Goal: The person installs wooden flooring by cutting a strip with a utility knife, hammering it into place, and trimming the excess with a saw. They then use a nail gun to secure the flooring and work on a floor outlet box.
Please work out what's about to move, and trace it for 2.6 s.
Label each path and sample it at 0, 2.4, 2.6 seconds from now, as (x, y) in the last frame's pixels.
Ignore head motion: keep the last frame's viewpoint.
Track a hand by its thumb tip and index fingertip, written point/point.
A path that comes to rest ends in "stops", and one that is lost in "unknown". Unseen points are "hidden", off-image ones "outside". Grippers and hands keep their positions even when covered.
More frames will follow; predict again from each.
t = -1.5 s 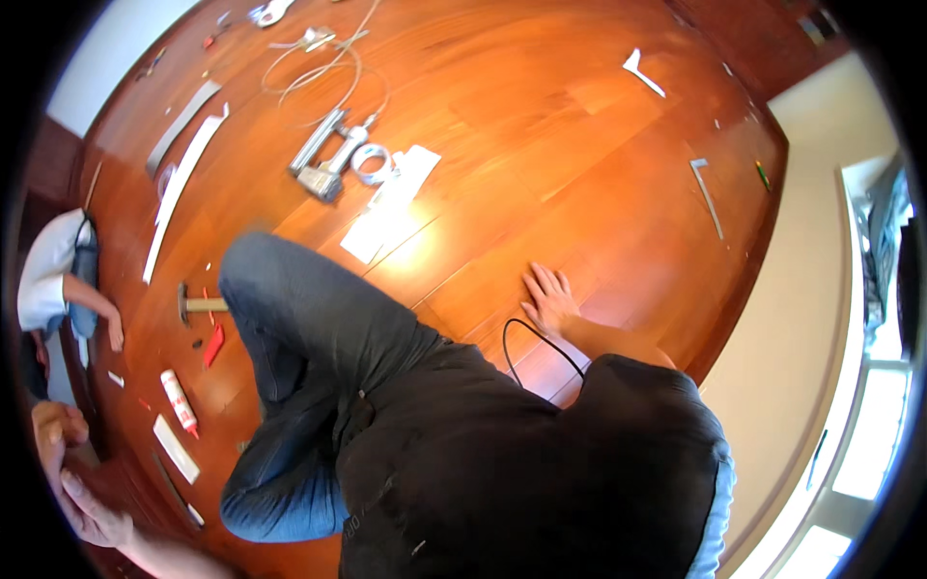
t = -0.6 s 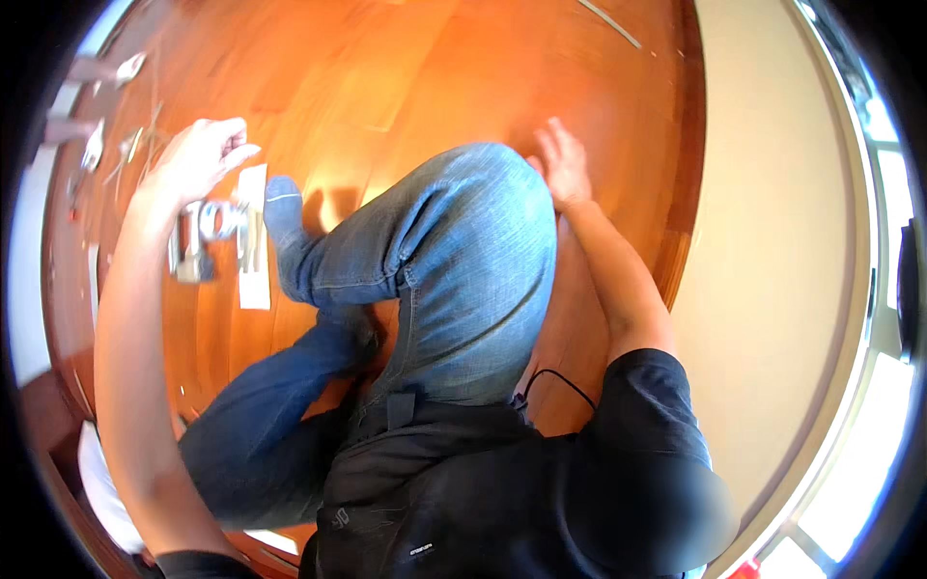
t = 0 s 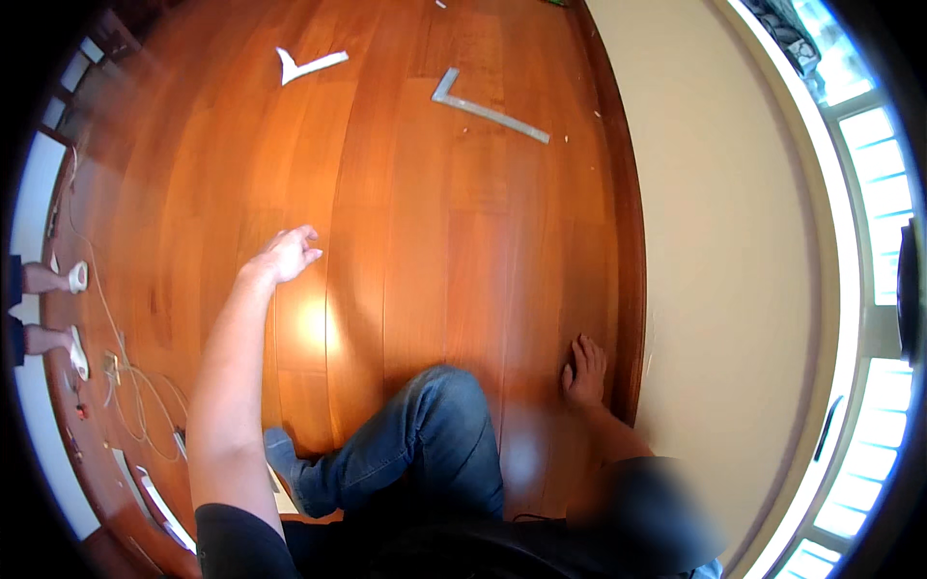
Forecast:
green utility knife: (555, 3) (526, 16) (544, 75)
yellow knife slider: hidden (523, 60) (534, 131)
left hand: (314, 247)/(309, 235) (427, 80)/(410, 66) (425, 78)/(409, 63)
right hand: (570, 363)/(576, 340) (510, 64)/(534, 58) (521, 125)/(541, 133)

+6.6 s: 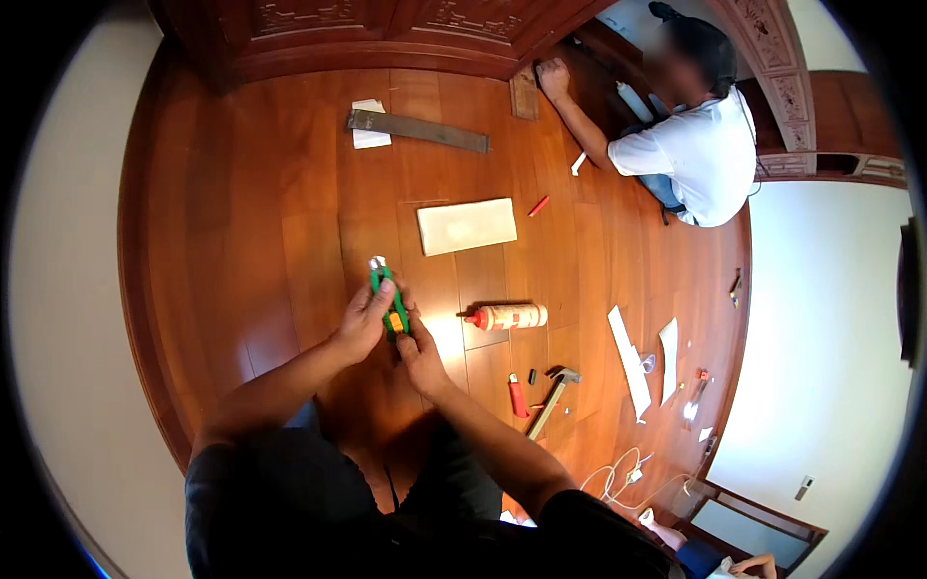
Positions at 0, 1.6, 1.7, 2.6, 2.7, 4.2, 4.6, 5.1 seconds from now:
green utility knife: (388, 298) (360, 384) (363, 390) (348, 360) (353, 351) (375, 405) stops
yellow knife end cap: (400, 334) (377, 414) (383, 418) (418, 396) (417, 391) (456, 389) stops
yellow knife slider: (394, 320) (374, 392) (378, 394) (359, 369) (361, 362) hidden hidden (406, 393)
dark steel knife blade: hidden hidden hidden hidden hidden (391, 364) (383, 377) (345, 241)
left hand: (386, 282)/(401, 290) (354, 355)/(388, 360) (352, 348)/(393, 358) (352, 323)/(370, 331) (360, 329)/(374, 337) (379, 366)/(381, 342) (384, 376)/(385, 368) (340, 230)/(343, 224)
right hand: (400, 331)/(398, 308) (375, 406)/(359, 401) (382, 419)/(362, 414) (407, 395)/(414, 387) (403, 394)/(415, 382) (391, 375)/(392, 364) (377, 387)/(383, 377) (554, 408)/(575, 413)

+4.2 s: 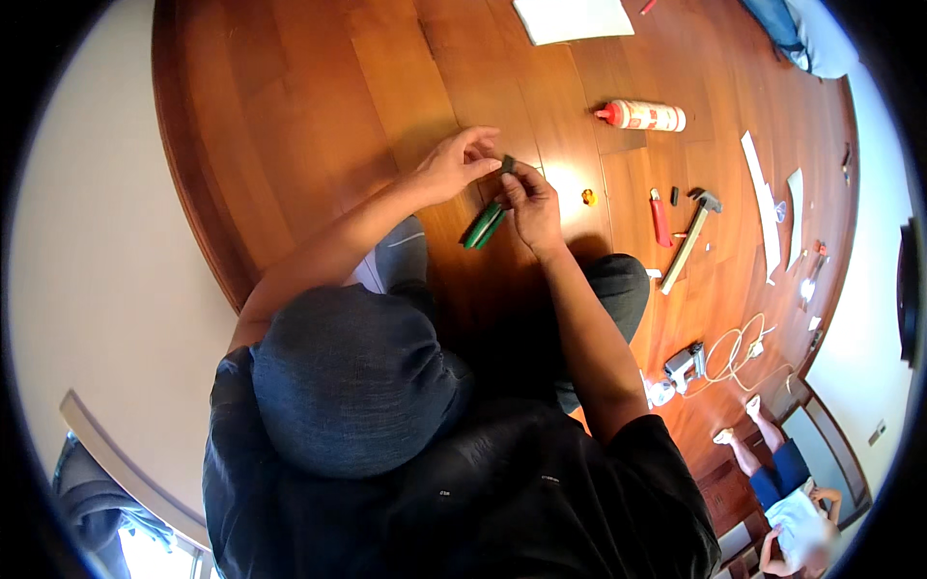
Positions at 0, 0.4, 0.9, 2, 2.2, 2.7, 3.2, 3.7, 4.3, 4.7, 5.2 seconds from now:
dark steel knife blade: (507, 165) (499, 181) (428, 38) (436, 47) stops
claw hammer with wooden handle: (690, 237) (690, 237) (689, 246) (644, 141) (566, 99) (476, 76) (472, 71) (482, 71) (478, 74) (489, 69) (478, 74)
left hand: (492, 167)/(491, 141) (500, 176)/(500, 168) (418, 26)/(420, 23) (426, 33)/(429, 34) (428, 34)/(432, 34) (431, 34)/(436, 31) stops
right hand: (509, 178)/(508, 167) (492, 195)/(498, 184) (690, 244)/(711, 254) (639, 165)/(631, 162) (557, 122)/(554, 117) (471, 99)/(484, 78) (468, 91)/(478, 75) (473, 96)/(484, 76) (473, 99)/(484, 78) stops

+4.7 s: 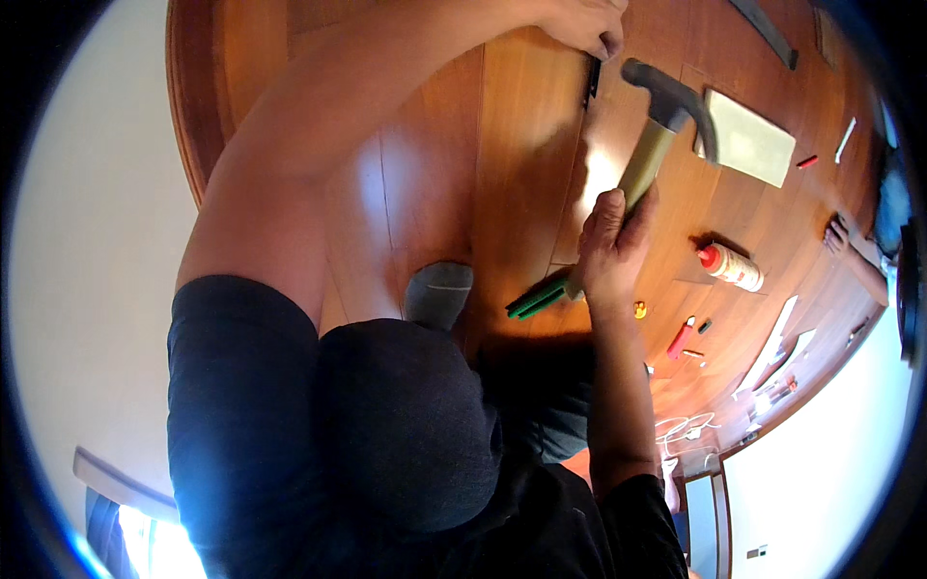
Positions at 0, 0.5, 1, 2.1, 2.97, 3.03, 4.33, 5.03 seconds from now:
claw hammer with wooden handle: (642, 166) (623, 158) (653, 174) (643, 169) (649, 182) (655, 190) (665, 183) (673, 137)
left hand: (602, 65)/(606, 57) (597, 65)/(604, 54) (600, 62)/(600, 55) (596, 62)/(597, 57) (596, 61)/(597, 59) (595, 61)/(596, 60) outside outside
right hand: (614, 187)/(629, 167) (605, 187)/(620, 168) (617, 195)/(635, 177) (616, 191)/(631, 172) (608, 199)/(627, 179) (611, 200)/(633, 179) (650, 203)/(681, 193) (584, 93)/(608, 119)

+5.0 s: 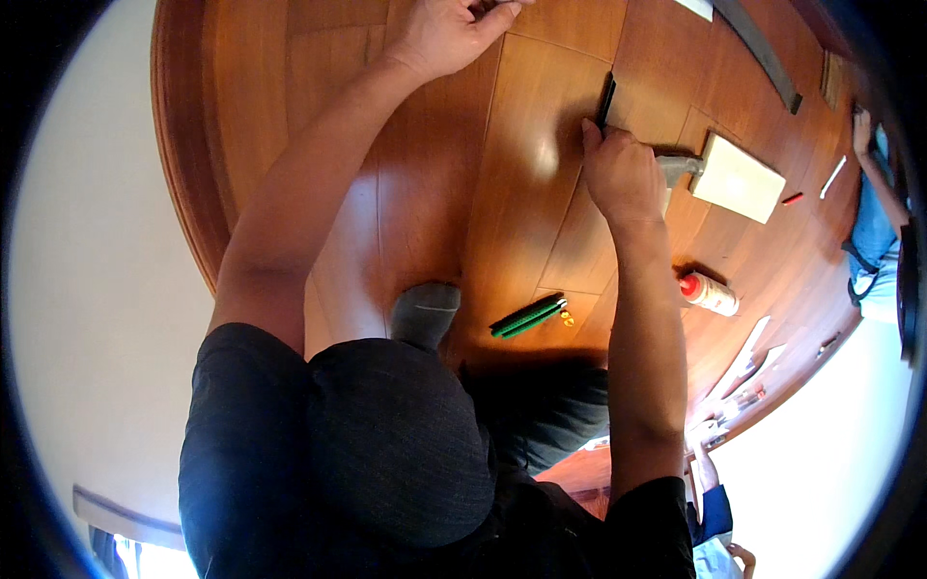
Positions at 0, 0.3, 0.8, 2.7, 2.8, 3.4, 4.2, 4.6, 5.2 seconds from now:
dark steel knife blade: (605, 103) (605, 100) (601, 109) (601, 109) (601, 109) (601, 109) (514, 114) (470, 120) (470, 60)
claw hammer with wooden handle: (669, 179) (669, 179) (655, 215) hidden (790, 504) (602, 416) (603, 404) stops
left hand: (514, 5)/outside (514, 4)/outside (514, 6)/(521, 1) outside outside (594, 50)/(629, 42) (569, 165)/(578, 175) (447, 126)/(441, 117) (453, 81)/(447, 70)
right hand: (589, 125)/(608, 151) (590, 128)/(606, 153) (636, 242)/(675, 219) unknown

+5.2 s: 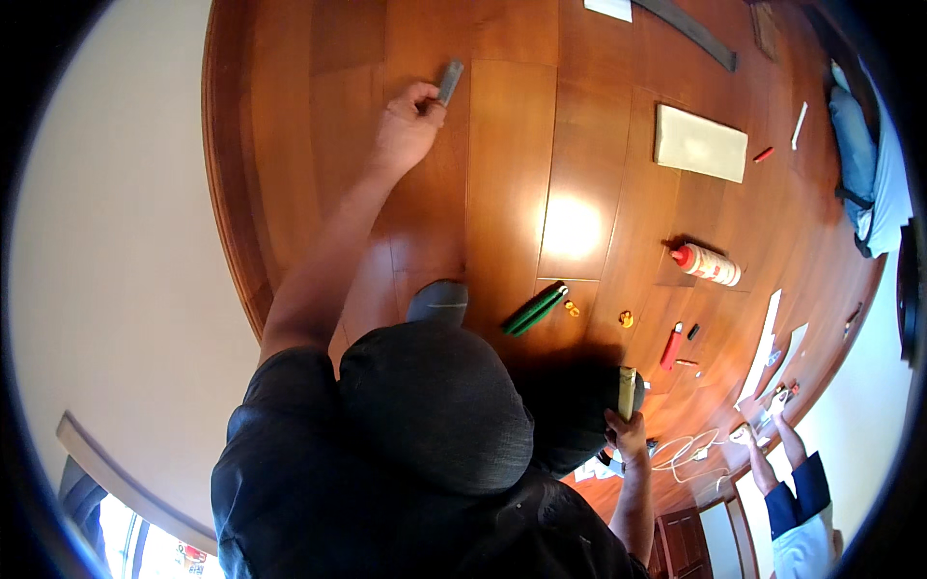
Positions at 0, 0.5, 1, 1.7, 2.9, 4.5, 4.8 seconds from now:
dark steel knife blade: (449, 83) (619, 151) (462, 219) (323, 320) (682, 131) (626, 246) (631, 294)
claw hammer with wooden handle: (626, 402) (625, 402) (624, 405) (613, 423) (636, 413) (620, 427) (632, 422)
pale rectangular block: (701, 143) (701, 143) (701, 143) (701, 143) (719, 157) (747, 245) (747, 245)
left hand: (440, 102)/(436, 97) (598, 151)/(594, 145) (450, 212)/(458, 225) (273, 320)/(301, 300) (674, 178)/(668, 107) (615, 262)/(611, 253) (623, 295)/(622, 289)
right hand: (607, 410)/(614, 424) (606, 411)/(614, 420) (606, 413)/(611, 427) (600, 428)/(597, 435) (607, 429)/(602, 442) (607, 424)/(606, 440) (614, 426)/(613, 438)

